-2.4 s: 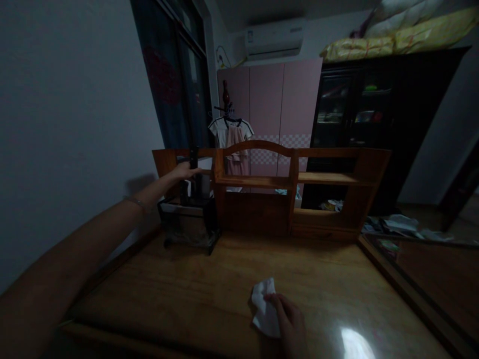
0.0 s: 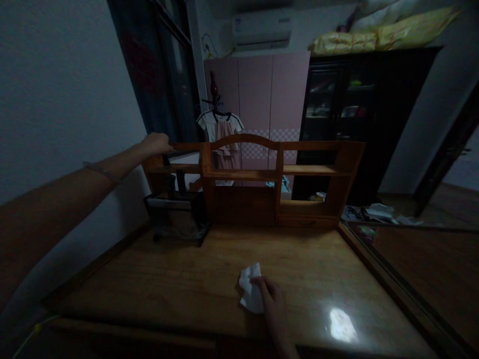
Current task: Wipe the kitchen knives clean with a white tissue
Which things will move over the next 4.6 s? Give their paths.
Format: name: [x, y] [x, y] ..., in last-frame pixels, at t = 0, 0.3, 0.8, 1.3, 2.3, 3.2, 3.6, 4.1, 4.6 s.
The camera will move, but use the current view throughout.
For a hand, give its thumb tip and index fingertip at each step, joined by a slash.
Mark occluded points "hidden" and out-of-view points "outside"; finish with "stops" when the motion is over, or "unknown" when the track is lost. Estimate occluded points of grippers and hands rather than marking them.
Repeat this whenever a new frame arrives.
white tissue: [251, 288] [251, 289] [255, 289] [292, 270] [274, 239] [288, 231] [275, 240] [296, 228] [276, 244]
black-handled honing steel: [168, 177] [163, 142] [233, 122] [297, 240] [279, 240] [281, 240] [283, 240] stops
left hand: [173, 151]/[167, 152] [161, 102]/[153, 105] [202, 81]/[196, 84] [261, 228]/[262, 224] [267, 252]/[268, 252] [269, 253]/[272, 255] [268, 256]/[270, 256] stops
right hand: [260, 279]/[253, 282] [259, 280]/[253, 282] [265, 283]/[258, 280] [307, 286]/[304, 265] [285, 239]/[282, 233] [290, 233]/[287, 232] [278, 242]/[275, 239] [298, 228]/[295, 226] [279, 244]/[276, 241]

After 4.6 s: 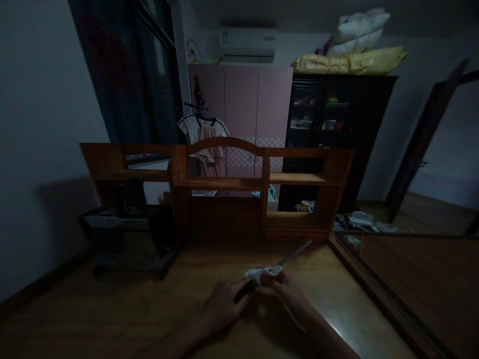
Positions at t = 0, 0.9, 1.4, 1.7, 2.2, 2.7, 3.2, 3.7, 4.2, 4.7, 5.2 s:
white tissue: [262, 273] [275, 259] [263, 276] [266, 271] [272, 261] [273, 262] [270, 264] [271, 269] [265, 276] [265, 274] [271, 264]
black-handled honing steel: [272, 270] [273, 273] [274, 275] [275, 272] [270, 272] [270, 271] [269, 274] [270, 278] [261, 282] [262, 280] [259, 277]
left hand: [250, 294]/[254, 290] [249, 298]/[254, 296] [249, 300]/[253, 293] [249, 300]/[253, 294] [250, 295]/[254, 293] [253, 294]/[257, 294] [249, 297]/[250, 298] [249, 298]/[251, 298] [238, 301]/[238, 302] [237, 300]/[239, 299] [238, 298]/[240, 298]
right hand: [266, 274]/[262, 267] [279, 262]/[275, 257] [265, 277]/[260, 272] [271, 270]/[266, 266] [278, 261]/[270, 257] [277, 261]/[270, 258] [275, 262]/[267, 261] [275, 264]/[267, 266] [269, 274]/[261, 268] [268, 275]/[262, 269] [276, 262]/[269, 258]

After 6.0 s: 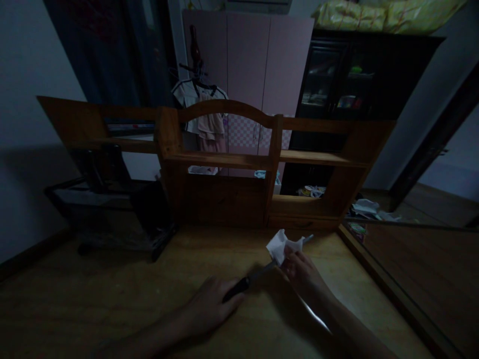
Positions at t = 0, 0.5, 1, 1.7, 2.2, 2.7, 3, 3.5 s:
white tissue: [283, 246] [262, 270] [277, 252] [319, 230] [262, 264] [268, 267] [283, 250] [302, 237]
black-handled honing steel: [267, 267] [274, 270] [267, 269] [266, 262] [257, 248] [270, 270] [266, 266] [265, 265]
left hand: [244, 294]/[245, 294] [245, 299]/[246, 297] [245, 292]/[246, 292] [240, 289]/[244, 282] [238, 278]/[242, 275] [243, 295]/[244, 292] [242, 290]/[243, 288] [241, 289]/[244, 285]
right hand: [287, 249]/[283, 249] [266, 278]/[257, 276] [281, 258]/[273, 261] [321, 231]/[317, 226] [268, 271]/[259, 267] [270, 268]/[262, 270] [285, 252]/[279, 250] [304, 239]/[301, 237]

